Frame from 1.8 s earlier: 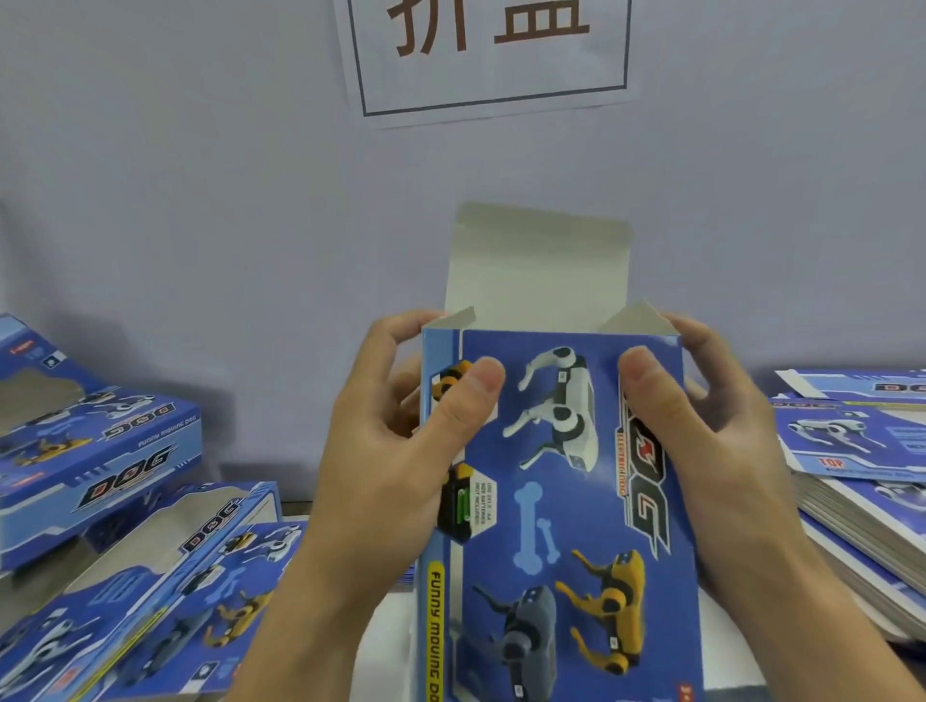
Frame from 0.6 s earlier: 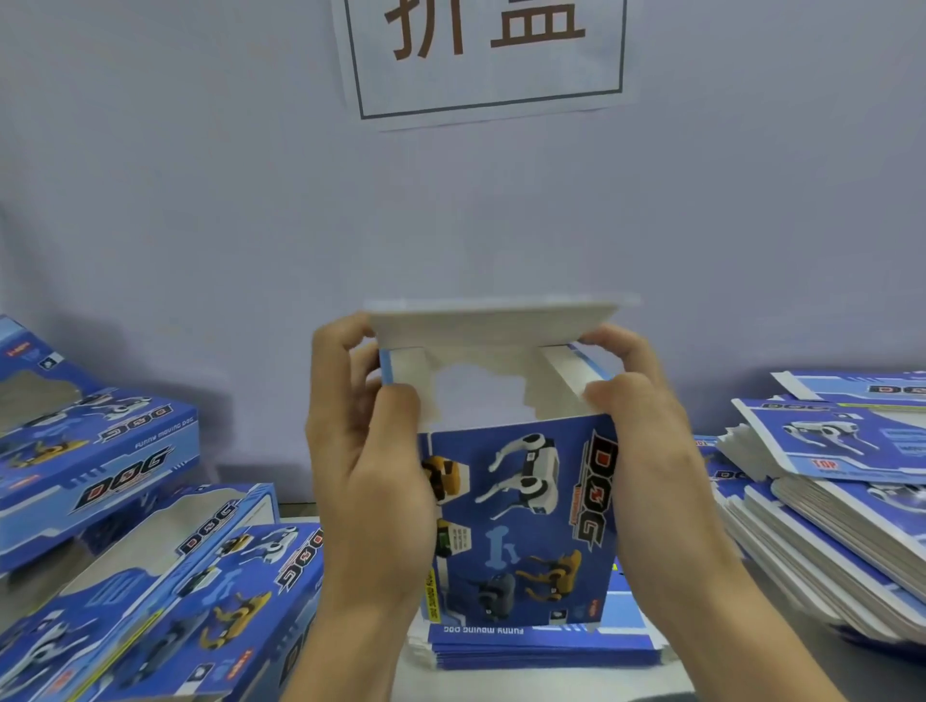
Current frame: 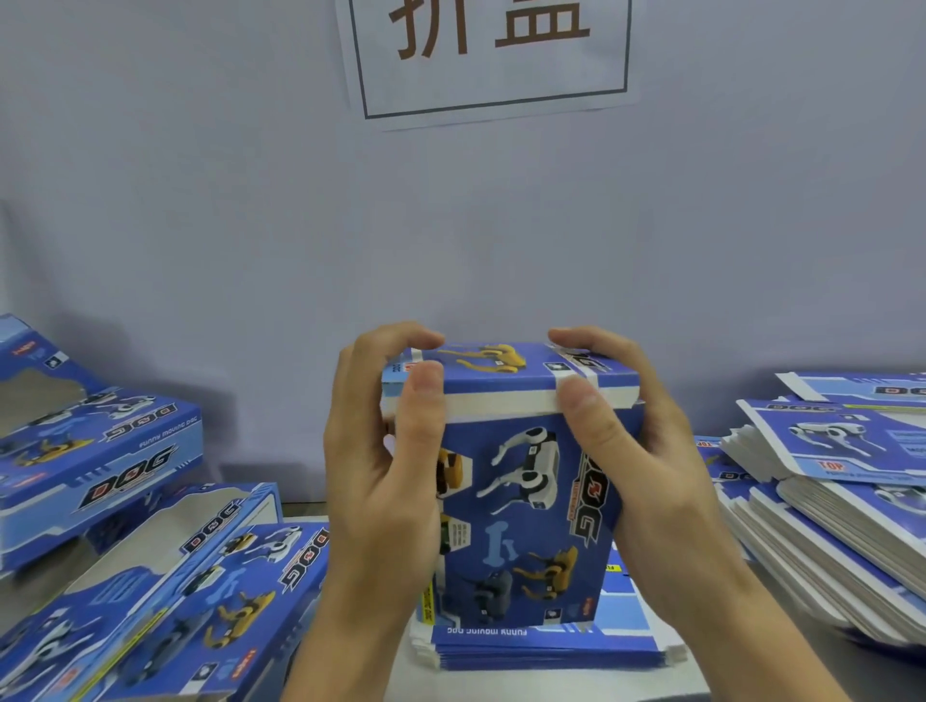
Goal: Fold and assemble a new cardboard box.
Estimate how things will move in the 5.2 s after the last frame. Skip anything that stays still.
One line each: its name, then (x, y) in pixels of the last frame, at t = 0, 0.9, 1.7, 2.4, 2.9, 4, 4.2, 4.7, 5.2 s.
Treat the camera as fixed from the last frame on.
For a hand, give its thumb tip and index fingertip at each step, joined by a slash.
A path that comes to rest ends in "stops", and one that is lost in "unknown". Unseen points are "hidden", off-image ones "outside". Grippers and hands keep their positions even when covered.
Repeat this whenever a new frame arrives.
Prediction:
blue robot dog cardboard box: (518, 485) (526, 483) (522, 484) (514, 485) (515, 483) (496, 489) (496, 490) (495, 474) (505, 473)
left hand: (424, 358)/(449, 341) (491, 395)/(492, 373) (485, 388)/(488, 378) (511, 382)/(486, 394) (522, 402)/(501, 413) (451, 356)/(457, 373) (452, 367)/(458, 380) (448, 390)/(493, 387) (516, 389)/(529, 345)
right hand: (571, 393)/(553, 343) (585, 389)/(578, 364) (595, 389)/(577, 360) (588, 378)/(571, 357) (606, 360)/(575, 371) (563, 403)/(550, 363) (558, 412)/(550, 353) (524, 424)/(531, 363) (526, 428)/(534, 338)

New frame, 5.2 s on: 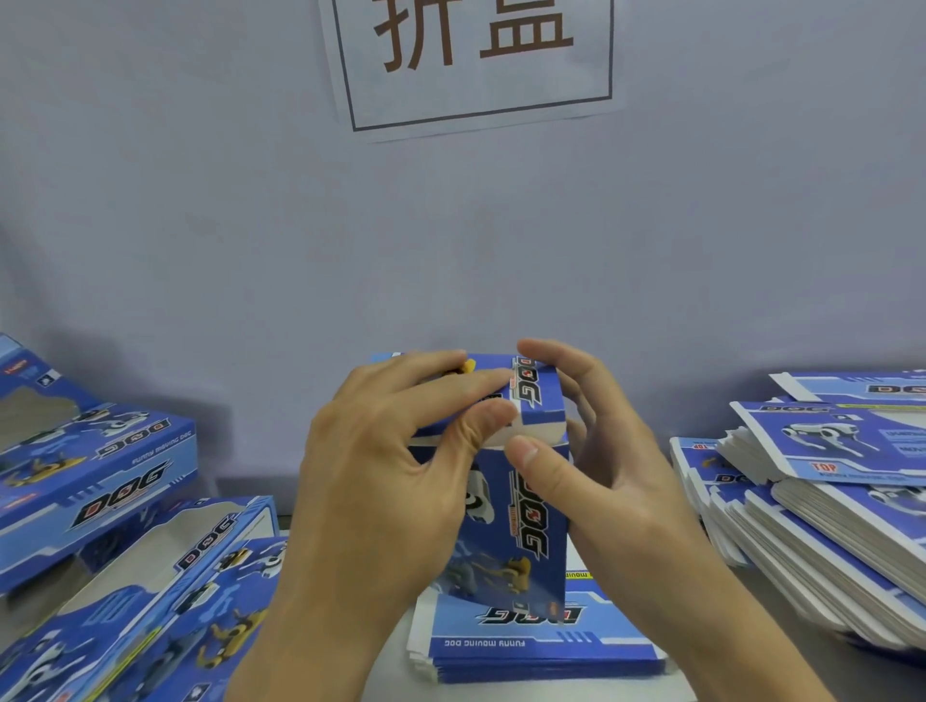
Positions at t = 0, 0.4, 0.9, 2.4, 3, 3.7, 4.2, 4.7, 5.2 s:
blue robot dog cardboard box: (492, 485) (494, 480) (486, 481) (508, 474) (498, 504) (516, 505) (535, 482) (544, 480) (551, 475)
left hand: (501, 400)/(513, 356) (553, 474)/(546, 342) (491, 425)/(476, 314) (451, 381)/(414, 304) (409, 426)/(435, 403) (434, 427)/(454, 377) (473, 428)/(463, 355) (484, 428)/(490, 363) (510, 437)/(474, 356)
right hand: (513, 440)/(521, 348) (541, 425)/(534, 342) (500, 442)/(544, 321) (508, 498)/(543, 288) (403, 579)/(449, 402) (422, 611)/(466, 412) (449, 572)/(503, 403) (463, 535)/(519, 386) (487, 533)/(527, 381)

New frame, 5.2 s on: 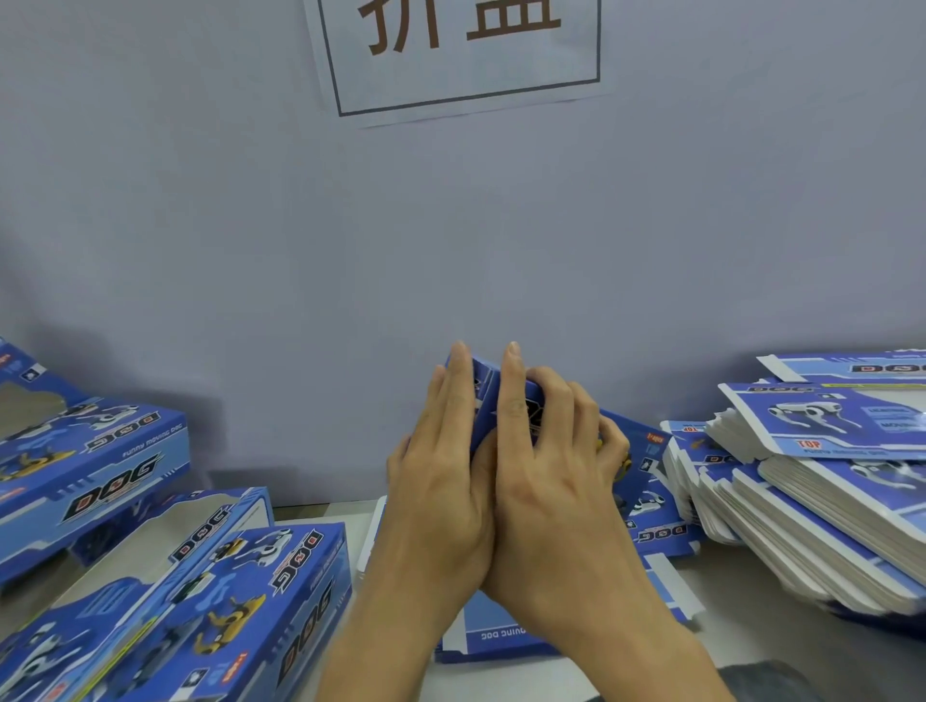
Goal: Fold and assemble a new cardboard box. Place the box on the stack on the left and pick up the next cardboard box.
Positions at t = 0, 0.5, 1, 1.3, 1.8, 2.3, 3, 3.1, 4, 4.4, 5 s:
blue robot dog cardboard box: (543, 456) (476, 439) (504, 406) (476, 545) (508, 581) (515, 593) (529, 546) (542, 566) (520, 612) (566, 517) (533, 334)
left hand: (501, 419)/(465, 340) (375, 410)/(373, 379) (407, 445)/(406, 439) (386, 405)/(379, 379) (440, 422)/(466, 451) (437, 443)/(440, 418) (394, 401)/(444, 407) (410, 402)/(441, 414) (431, 428)/(454, 415) (424, 576)/(450, 478) (313, 445)/(271, 401)
right hand: (481, 515)/(518, 364) (406, 547)/(426, 379) (504, 443)/(586, 373) (514, 527)/(522, 411) (541, 429)/(511, 448) (548, 446)/(511, 442) (553, 421)/(547, 399) (558, 441)/(529, 435) (581, 442)/(565, 427) (758, 418)/(729, 393) (618, 474)/(601, 461)

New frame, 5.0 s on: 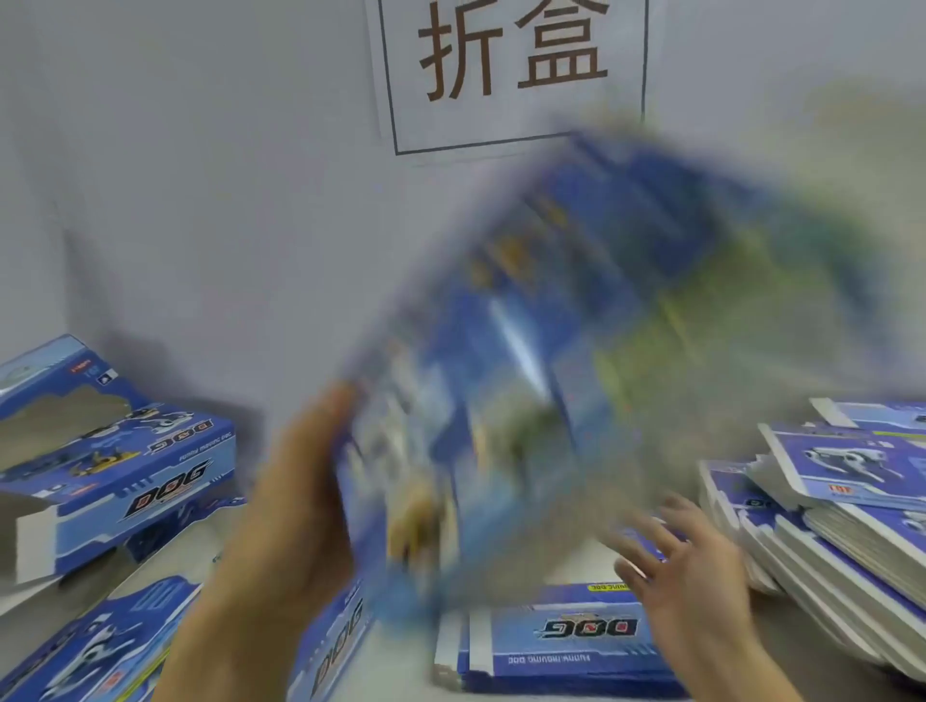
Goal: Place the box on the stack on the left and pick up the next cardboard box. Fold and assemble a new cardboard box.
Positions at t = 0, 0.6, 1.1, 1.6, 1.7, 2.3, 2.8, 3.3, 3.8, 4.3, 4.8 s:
blue robot dog cardboard box: (579, 591) (579, 591) (567, 583) (601, 426) (591, 427) (539, 494) (531, 476) (521, 494) (572, 540) (584, 583) outside
left hand: (368, 463)/(334, 419) (537, 603)/(520, 512) (511, 624)/(514, 579) (467, 460)/(417, 412) (457, 444)/(417, 402) (508, 432)/(435, 397) (504, 421)/(438, 405) (562, 435)/(454, 386) (545, 452)/(528, 404) (560, 408)/(461, 307) (561, 438)/(493, 405)
right hand: (654, 510)/(637, 496) (513, 648)/(513, 566) (537, 634)/(525, 584) (684, 404)/(665, 450) (718, 386)/(678, 426) (623, 435)/(618, 418) (622, 432)/(613, 413) (602, 437)/(596, 410) (639, 422)/(634, 359) (637, 406)/(666, 299) (628, 412)/(600, 370)

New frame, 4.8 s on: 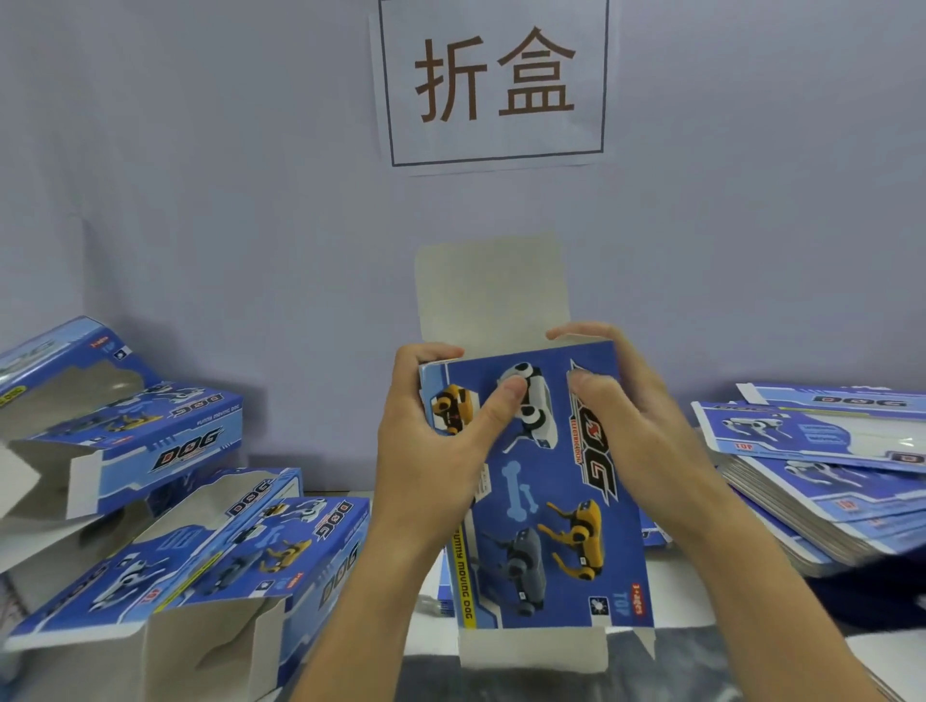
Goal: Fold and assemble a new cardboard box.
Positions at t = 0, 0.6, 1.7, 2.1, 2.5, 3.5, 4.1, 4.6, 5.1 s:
blue robot dog cardboard box: (535, 485) (518, 472) (505, 478) (500, 475) (498, 478) (505, 478) (495, 478) (487, 465) (421, 379)
left hand: (518, 379)/(471, 358) (432, 378)/(409, 301) (449, 373)/(446, 345) (452, 341)/(446, 349) (450, 374)/(453, 362) (458, 370)/(465, 367) (473, 395)/(472, 374) (487, 400)/(448, 344) (337, 376)/(318, 396)
right hand: (567, 364)/(548, 335) (578, 361)/(578, 279) (550, 376)/(542, 347) (556, 340)/(528, 344) (553, 360)/(538, 356) (533, 386)/(531, 351) (536, 387)/(527, 365) (525, 361)/(538, 320) (459, 411)/(470, 464)

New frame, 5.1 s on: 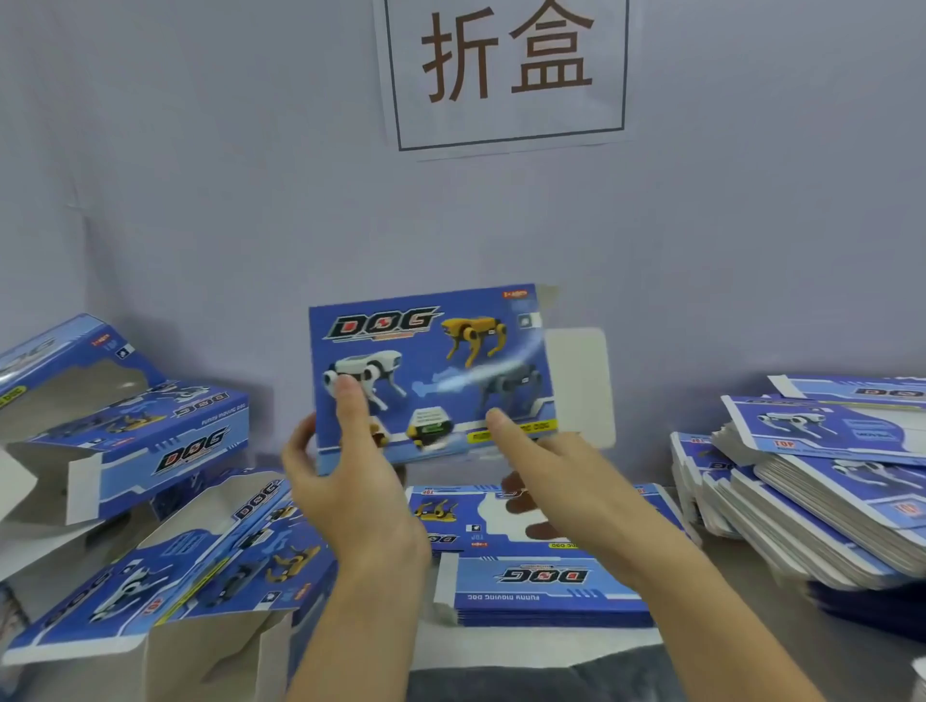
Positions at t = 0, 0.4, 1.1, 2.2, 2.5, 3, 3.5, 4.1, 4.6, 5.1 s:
blue robot dog cardboard box: (434, 376) (539, 419) (511, 567) (515, 576) (514, 574) (561, 572) (557, 631) (540, 630) (539, 568) (503, 492)
left hand: (343, 373)/(324, 396) (475, 417)/(437, 429) (479, 437)/(447, 413) (417, 426)/(446, 452) (424, 429)/(444, 430) (447, 428)/(455, 445) (475, 484)/(483, 496) (475, 495)/(476, 480) (544, 480)/(533, 485) (457, 434)/(431, 409)
right hand: (477, 410)/(488, 466) (560, 416)/(610, 376) (541, 445)/(530, 412) (583, 425)/(539, 441) (534, 465)/(542, 408) unknown

